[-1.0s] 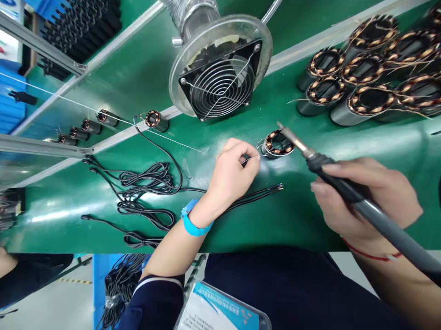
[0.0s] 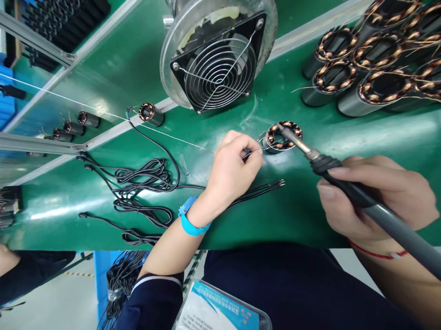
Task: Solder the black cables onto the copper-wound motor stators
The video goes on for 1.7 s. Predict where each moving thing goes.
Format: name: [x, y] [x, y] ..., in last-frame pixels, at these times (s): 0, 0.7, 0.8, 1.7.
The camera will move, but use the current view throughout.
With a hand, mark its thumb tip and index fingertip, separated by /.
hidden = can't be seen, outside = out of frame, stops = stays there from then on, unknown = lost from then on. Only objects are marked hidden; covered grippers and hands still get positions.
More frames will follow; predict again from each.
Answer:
soldering iron: [358, 197] [300, 142] [301, 141] [308, 149]
copper-wound motor stator: [283, 138] [276, 138] [275, 137] [282, 148]
left hand: [252, 152]/[259, 158] [252, 151]/[258, 156] [252, 152]/[258, 150] [263, 141]/[263, 160]
right hand: [311, 178]/[315, 170] [277, 145]/[264, 124] [277, 146]/[265, 123] [277, 146]/[268, 130]

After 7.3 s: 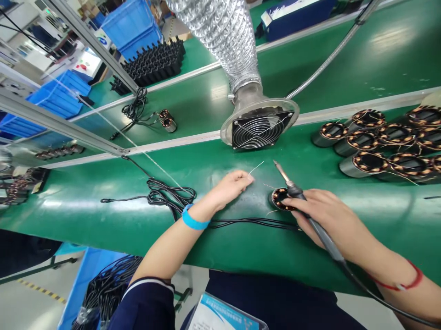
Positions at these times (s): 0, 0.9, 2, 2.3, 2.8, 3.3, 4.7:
soldering iron: [310, 217] [308, 206] [325, 198] [366, 201] [357, 205] [358, 201] [372, 213]
copper-wound motor stator: [281, 199] [291, 198] [299, 189] stops
bundled black cable: [169, 193] [169, 193] [169, 193] [174, 194] stops
thin silver solder wire: [148, 158] [184, 140] stops
left hand: [254, 179]/[253, 186] [275, 198]/[264, 200] [287, 218]/[284, 216] [282, 218]/[279, 217] [283, 210]/[276, 208] [292, 203]/[281, 222] [282, 191]/[275, 197]
right hand: [295, 205]/[282, 201] [287, 203]/[283, 186] [300, 195]/[298, 175] [327, 193]/[332, 172] [315, 199]/[321, 175] [311, 196]/[321, 171] [341, 204]/[341, 198]

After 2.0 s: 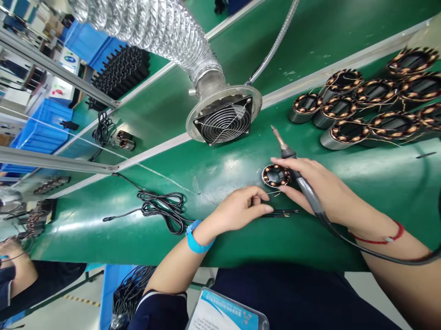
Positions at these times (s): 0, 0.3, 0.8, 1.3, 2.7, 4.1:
soldering iron: [302, 182] [335, 181] [322, 190] [322, 186] [339, 195] [332, 198]
left hand: [271, 208]/[270, 206] [264, 210]/[262, 208] [260, 203]/[255, 202] [265, 196]/[260, 215] [259, 183]/[252, 190] [258, 181]/[252, 189]
right hand: [279, 182]/[272, 163] [299, 178]/[298, 156] [283, 189]/[284, 163] [277, 187]/[286, 158] [311, 189]/[307, 184] [308, 194]/[304, 189]

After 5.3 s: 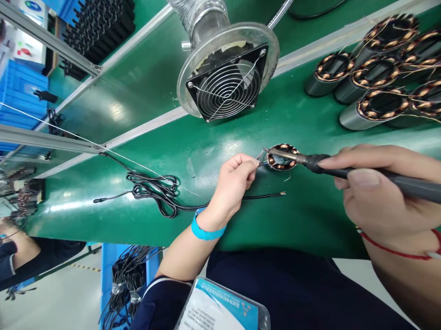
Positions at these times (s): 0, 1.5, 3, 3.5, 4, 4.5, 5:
soldering iron: [358, 174] [316, 166] [341, 201] [338, 201] [333, 184] [302, 165] [303, 164]
left hand: [259, 161]/[252, 170] [272, 163]/[260, 169] [253, 158]/[253, 163] [253, 158]/[253, 163] [253, 158]/[253, 162] [253, 156]/[253, 160] [259, 159]/[265, 164]
right hand: [345, 165]/[322, 157] [272, 161]/[274, 132] [305, 189]/[305, 182] [305, 190]/[305, 180] [294, 175]/[297, 143] [276, 165]/[278, 137] [273, 161]/[281, 132]

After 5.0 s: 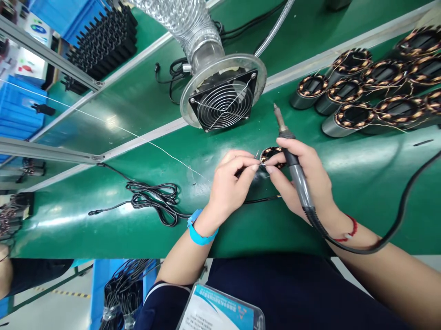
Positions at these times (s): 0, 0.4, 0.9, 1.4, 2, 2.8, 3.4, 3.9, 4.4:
soldering iron: [294, 167] [294, 167] [300, 165] [338, 211] [335, 211] [332, 189] [297, 162] [300, 158] [292, 165]
copper-wound motor stator: [273, 159] [271, 159] [274, 160] [275, 159] [275, 159] [275, 159] [274, 158] [274, 157] [273, 174]
bundled black cable: [154, 194] [152, 195] [156, 193] [162, 192] stops
left hand: [255, 164]/[261, 168] [250, 166]/[257, 171] [251, 168]/[256, 170] [251, 166]/[260, 171] [251, 163]/[259, 168] [251, 163]/[260, 168] [253, 164]/[261, 167] [254, 162]/[254, 160] [254, 166]/[249, 169]
right hand: [268, 166]/[273, 140] [272, 168]/[270, 143] [274, 164]/[275, 138] [310, 204]/[309, 194] [306, 201]/[306, 195] [297, 180]/[299, 155] [275, 163]/[267, 140] [279, 160]/[274, 133] [273, 164]/[265, 144]

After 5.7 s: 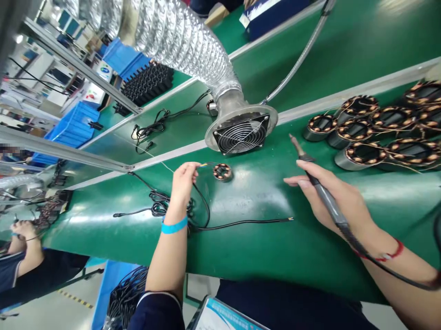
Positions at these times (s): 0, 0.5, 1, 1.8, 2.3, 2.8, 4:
soldering iron: [324, 194] [318, 140] [320, 198] [291, 204] [291, 204] [300, 196] [316, 213]
copper-wound motor stator: [223, 172] [200, 161] stops
copper-wound motor stator: [320, 127] [313, 128] [277, 203] [274, 204] [274, 203] [281, 197] [286, 191]
bundled black cable: [163, 212] [163, 212] [163, 212] [163, 212] [163, 212] [163, 212] [181, 223]
left hand: [198, 161]/[201, 166] [186, 182]/[189, 186] [239, 187]/[238, 200] [259, 184]/[259, 190] [268, 188]/[262, 195] [271, 211]/[269, 220] [267, 194]/[262, 209]
right hand: [301, 181]/[292, 163] [298, 141]/[305, 127] [293, 190]/[289, 184] [271, 211]/[266, 193] [272, 209]/[268, 193] [277, 202]/[273, 184] [282, 211]/[284, 187]

